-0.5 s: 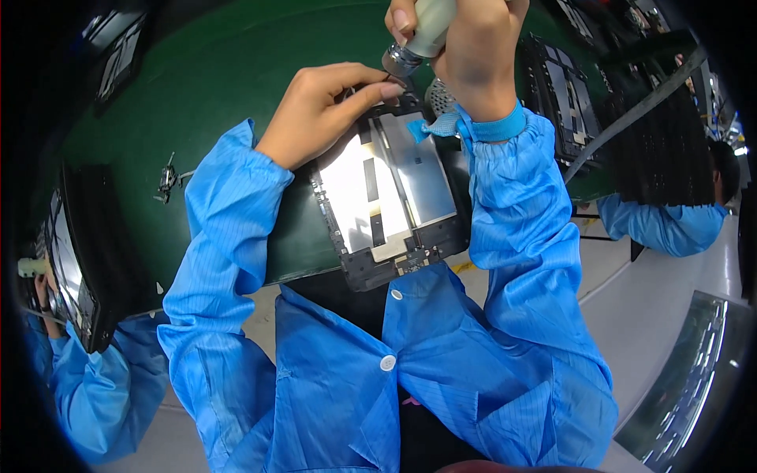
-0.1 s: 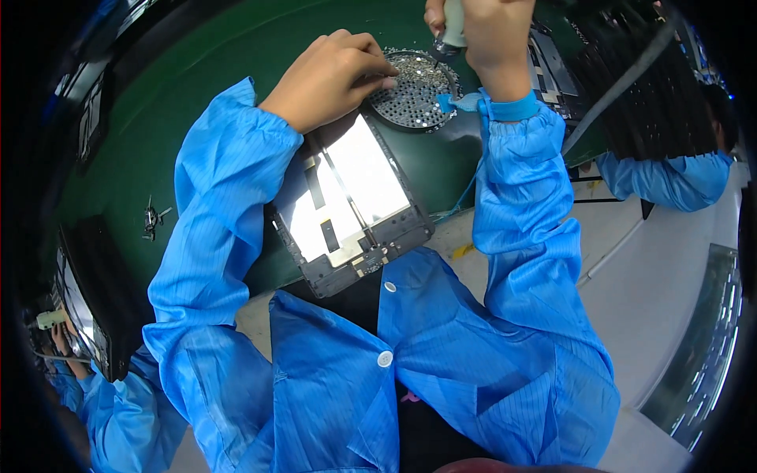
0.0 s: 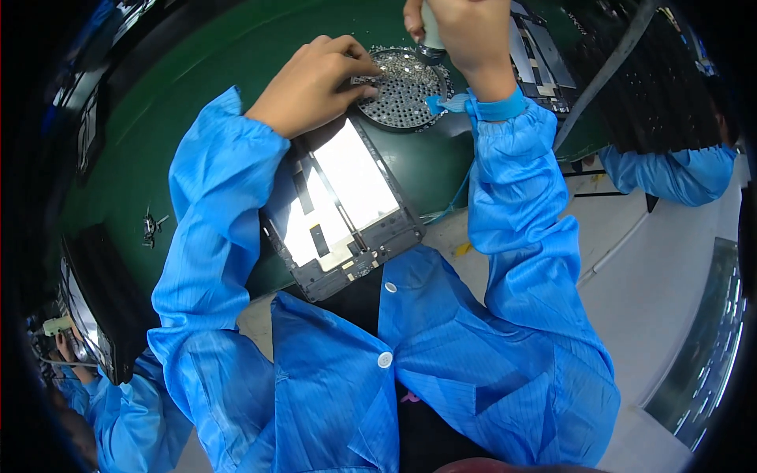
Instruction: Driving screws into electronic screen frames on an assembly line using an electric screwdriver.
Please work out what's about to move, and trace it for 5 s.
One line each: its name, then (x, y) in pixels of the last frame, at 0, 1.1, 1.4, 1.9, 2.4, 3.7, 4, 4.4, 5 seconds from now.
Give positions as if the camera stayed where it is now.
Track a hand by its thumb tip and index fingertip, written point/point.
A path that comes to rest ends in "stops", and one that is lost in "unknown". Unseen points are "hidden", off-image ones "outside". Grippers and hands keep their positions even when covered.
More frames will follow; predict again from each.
black screen frame with silver panel: (331, 199) (331, 199) (331, 199) (331, 199) (319, 192) (325, 192) (331, 187) (337, 183) (342, 183)
pale green electric screwdriver: (433, 26) (426, 43) (429, 44) (419, 46) (394, 55) (381, 61) (388, 43) (393, 2) (216, 91)
left hand: (370, 89)/(374, 74) (373, 106)/(384, 84) (378, 108)/(382, 89) (321, 85)/(327, 69) (214, 131)/(223, 121) (213, 138)/(219, 129) (218, 139)/(219, 131) (223, 138)/(226, 132) (230, 123)/(234, 114)
right hand: outside outside outside outside (363, 0)/(353, 13) (349, 9)/(345, 27) (348, 11)/(346, 21) outside (162, 54)/(163, 55)

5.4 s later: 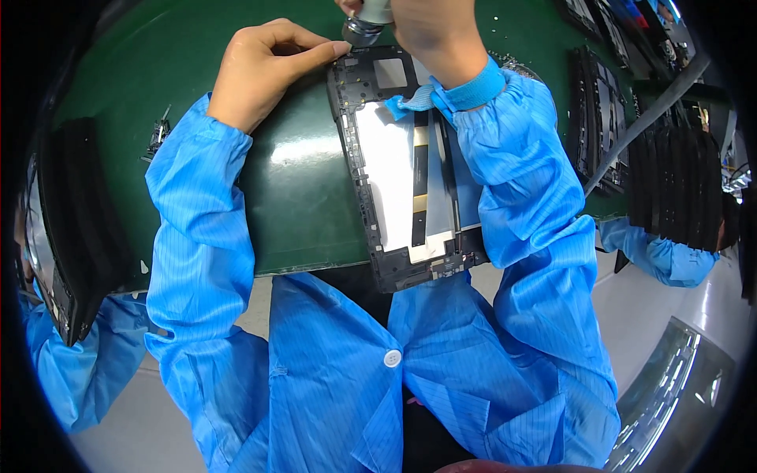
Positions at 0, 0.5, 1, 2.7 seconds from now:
black screen frame with silver panel: (423, 168) (427, 168) (430, 166) (367, 10)
pale green electric screwdriver: (374, 12) (353, 28) (353, 29) outside
left hand: (336, 53)/(328, 49) (318, 54)/(319, 52) (325, 55)/(330, 47) (347, 93)/(335, 35)

